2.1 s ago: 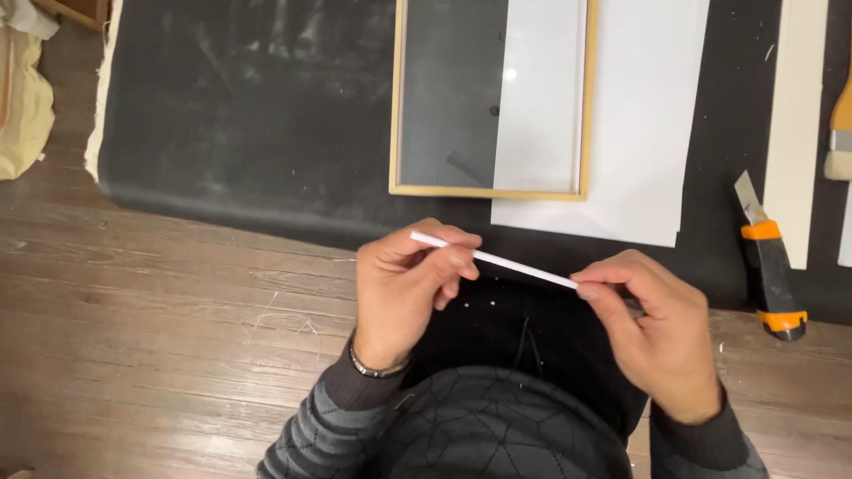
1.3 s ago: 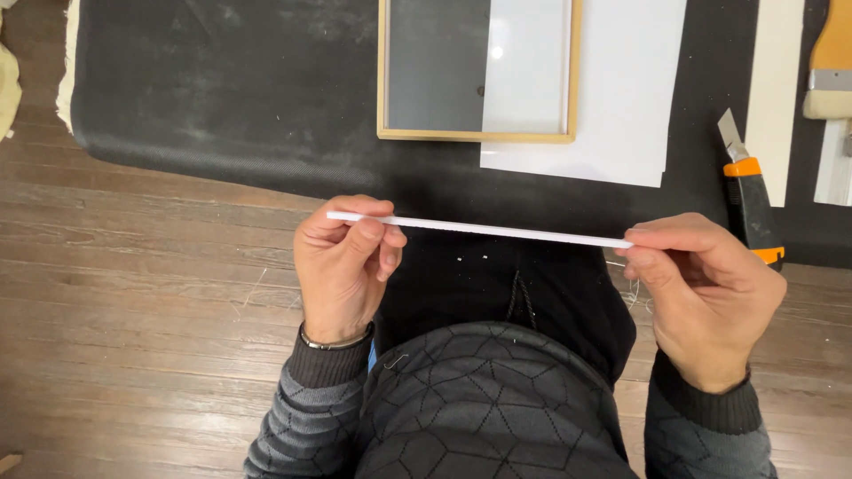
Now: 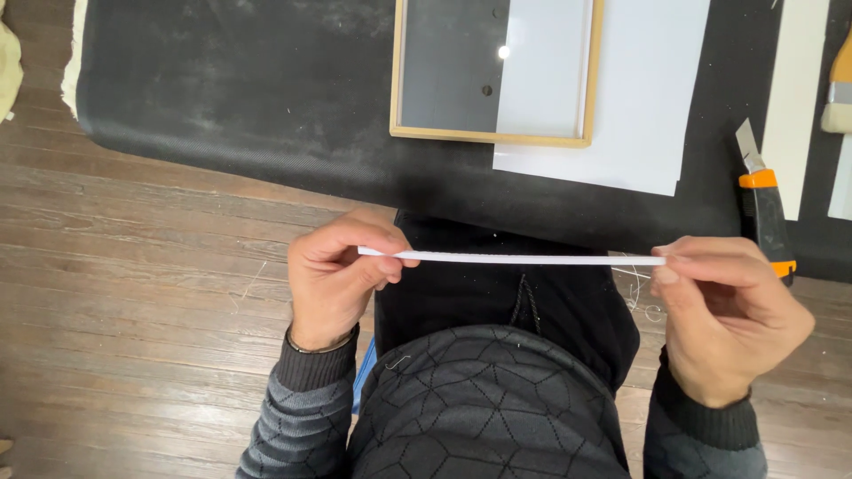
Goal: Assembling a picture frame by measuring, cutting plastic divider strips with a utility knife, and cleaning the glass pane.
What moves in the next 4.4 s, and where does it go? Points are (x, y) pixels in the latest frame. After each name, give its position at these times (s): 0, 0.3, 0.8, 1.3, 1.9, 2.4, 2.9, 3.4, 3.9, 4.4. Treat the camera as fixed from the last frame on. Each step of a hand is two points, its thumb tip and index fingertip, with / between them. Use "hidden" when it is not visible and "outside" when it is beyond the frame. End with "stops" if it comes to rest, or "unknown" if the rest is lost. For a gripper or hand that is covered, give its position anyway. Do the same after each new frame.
thin white plastic strip: (513, 258) (508, 253) (491, 260) (401, 281) (514, 238) (480, 258) (478, 260) (529, 243) (487, 256) (439, 218)
orange and black utility knife: (764, 210) (764, 210) (764, 210) (764, 210) (770, 217) (602, 257) (569, 256) (555, 267) (584, 304) (646, 342)
left hand: (397, 257)/(393, 246) (405, 254)/(404, 243) (382, 248)/(386, 237) (378, 241)/(389, 203) (524, 239)/(542, 230) (532, 248)/(541, 234) (530, 253)/(539, 240) (526, 258)/(543, 225) (542, 268)/(556, 223) (380, 193)/(382, 188)
right hand: (660, 261)/(673, 262) (648, 259)/(655, 262) (643, 275)/(655, 266) (762, 218)/(801, 188) (748, 219)/(769, 185) (597, 262)/(591, 252) (564, 261)/(570, 267) (557, 272)/(574, 284) (542, 251)/(533, 262) (625, 281)/(620, 287)

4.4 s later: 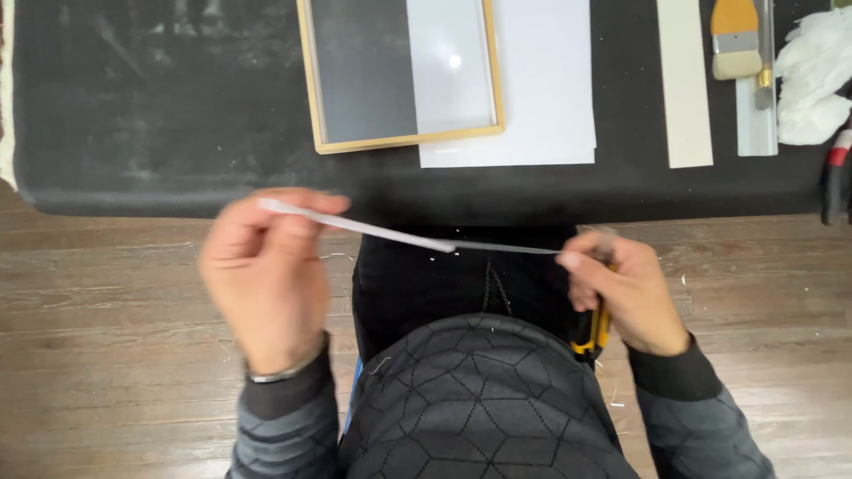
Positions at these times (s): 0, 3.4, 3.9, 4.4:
thin white plastic strip: (359, 226) (397, 291) (406, 299) (451, 290)
orange and black utility knife: (592, 313) (621, 101) stops
clear backing film ribbon: (506, 249) (595, 106) stops
left hand: (298, 211)/(296, 207) (337, 253)/(342, 239) (351, 259)/(353, 235) (386, 257)/(389, 243)

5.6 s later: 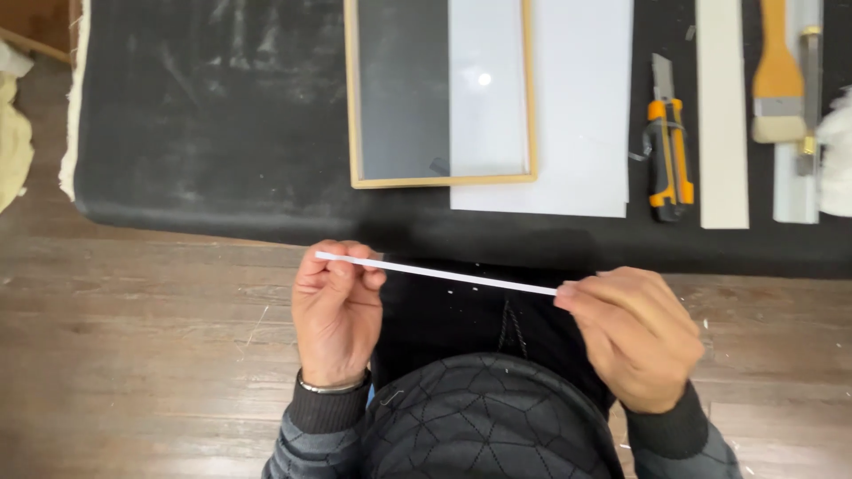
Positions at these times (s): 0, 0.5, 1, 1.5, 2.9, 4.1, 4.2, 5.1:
thin white plastic strip: (439, 274) (527, 194) (461, 206) (460, 207) (441, 205) (460, 215) (458, 215) (409, 200)
left hand: (340, 261)/(343, 251) (278, 245)/(274, 235) (352, 213)/(331, 173) (361, 216)/(347, 182) (379, 215)/(355, 175) (369, 220)/(349, 179) (369, 219)/(349, 178) (501, 216)/(508, 184)
right hand: (564, 296)/(569, 290) (642, 199)/(645, 197) (559, 186)/(558, 176) (553, 193)/(551, 179) (553, 199)/(548, 187) (562, 204)/(558, 192) (562, 204)/(558, 192) (542, 218)/(541, 200)

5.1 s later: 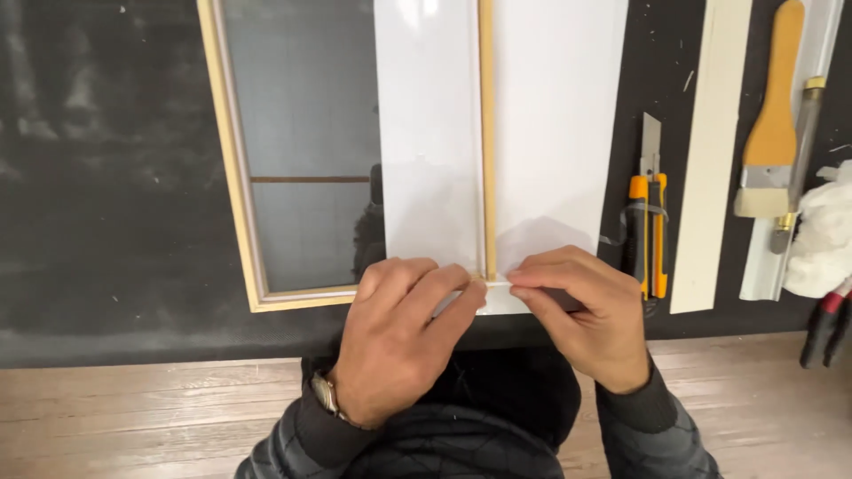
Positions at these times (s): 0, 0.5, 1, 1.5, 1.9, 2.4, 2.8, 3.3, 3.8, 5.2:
orange and black utility knife: (647, 220) (644, 213) (622, 330) (501, 354) (493, 351) (490, 350) (488, 349) (488, 346) (492, 347) (611, 285)
left hand: (467, 318)/(476, 283) (469, 298)/(478, 274) (470, 286)/(476, 267) (471, 289)/(476, 267) (470, 289)/(475, 268) (471, 287)/(475, 267) (472, 287)/(477, 267) (474, 287)/(477, 268) (471, 291)/(476, 272) (458, 298)/(468, 277)
right hand: (517, 290)/(515, 272) (615, 238)/(669, 204) (591, 334)/(599, 317) (489, 386)/(506, 336) (479, 384)/(496, 337) (477, 384)/(496, 337) (476, 385)/(494, 335) (475, 383)/(494, 337) (478, 379)/(496, 346) (576, 282)/(592, 280)

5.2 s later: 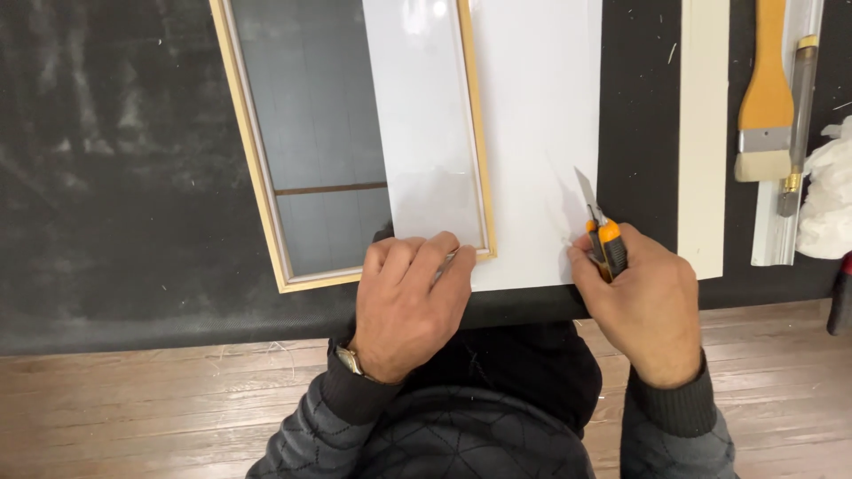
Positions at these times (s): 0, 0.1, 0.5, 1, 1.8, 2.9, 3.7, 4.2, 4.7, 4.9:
thin white plastic strip: (351, 271) (348, 271) (353, 268) (353, 270) (352, 273) (387, 290) (387, 290) (393, 282) stops
orange and black utility knife: (607, 243) (604, 240) (610, 211) (504, 196) (601, 183) (674, 247) (653, 223) stops
left hand: (460, 266)/(467, 244) (466, 266)/(467, 243) (462, 266)/(477, 244) (461, 275)/(476, 239) (476, 272)/(470, 250) (295, 418)/(306, 406) (317, 383)/(301, 380) (346, 396)/(330, 387) stops
right hand: (576, 248)/(592, 246) (575, 247)/(591, 244) (566, 222)/(595, 213) (478, 220)/(519, 201) (572, 202)/(591, 194) (666, 273)/(674, 245) (516, 290)/(508, 259) (490, 289)/(491, 265) (495, 292)/(495, 266) (489, 285)/(499, 266)

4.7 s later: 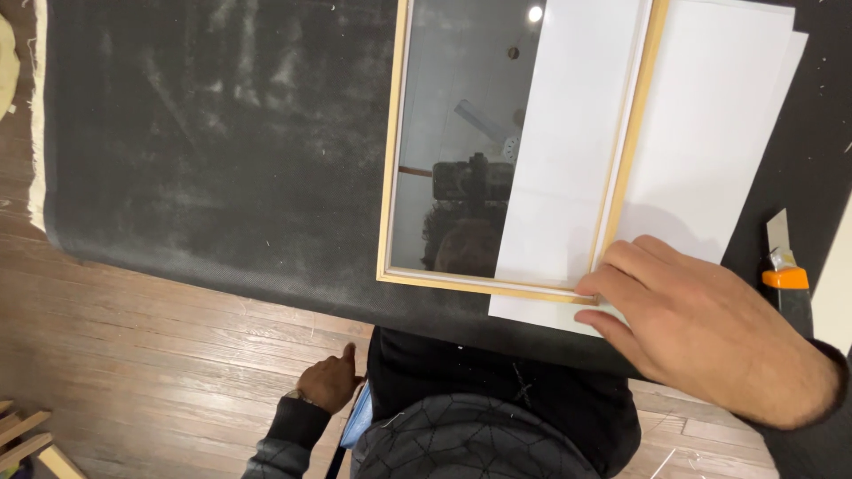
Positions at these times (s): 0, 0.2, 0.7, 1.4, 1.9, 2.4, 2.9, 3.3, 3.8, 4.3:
thin white plastic strip: (486, 283) (485, 282) (484, 282) (519, 280) (493, 279) (486, 279) (438, 272) (453, 267) (453, 268) (437, 305)
left hand: (366, 375)/(351, 366) (365, 373)/(350, 360) (361, 373)/(355, 369) (470, 388)/(428, 406) (473, 379)/(427, 401) (516, 364)/(510, 353) (556, 313)/(582, 273) (553, 312)/(576, 281) (548, 320)/(573, 281) (563, 340)/(584, 307)
right hand: (591, 323)/(596, 297) (584, 314)/(600, 298) (588, 303)/(598, 284) (630, 299)/(638, 291) (613, 294)/(618, 278) (592, 299)/(595, 286) (593, 300)/(606, 283) (613, 292)/(615, 274) (601, 299)/(601, 273) (587, 313)/(592, 295)

